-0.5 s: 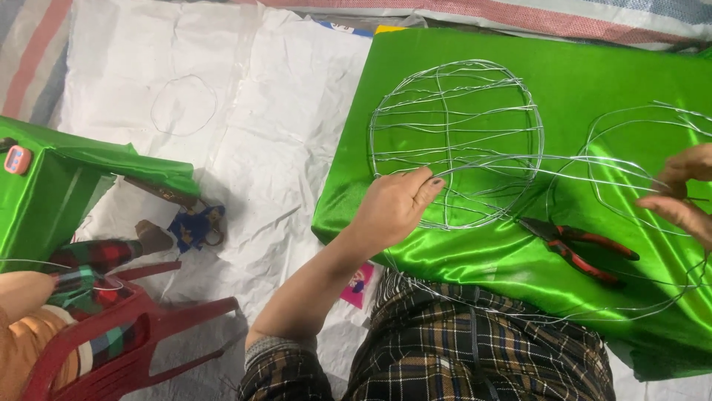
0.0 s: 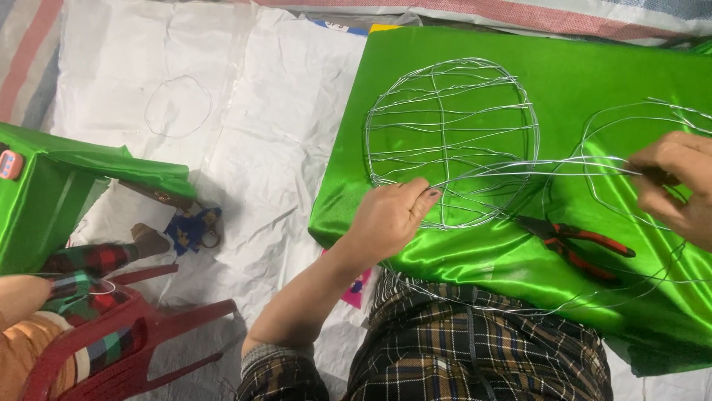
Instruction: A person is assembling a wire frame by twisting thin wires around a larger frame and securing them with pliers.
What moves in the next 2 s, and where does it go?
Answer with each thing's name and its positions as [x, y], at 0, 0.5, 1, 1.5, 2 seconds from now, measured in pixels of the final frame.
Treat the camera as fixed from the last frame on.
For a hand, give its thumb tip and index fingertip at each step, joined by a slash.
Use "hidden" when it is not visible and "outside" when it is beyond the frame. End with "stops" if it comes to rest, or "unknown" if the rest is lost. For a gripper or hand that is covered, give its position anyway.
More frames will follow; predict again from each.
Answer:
looped bundle of thin silver wires: [540, 167] [542, 182] [534, 170] [535, 174] [538, 177]
right hand: [637, 174]/[633, 170] [654, 206]/[610, 185] [632, 142]/[634, 133] [649, 211]/[645, 214] [618, 217]/[606, 193]

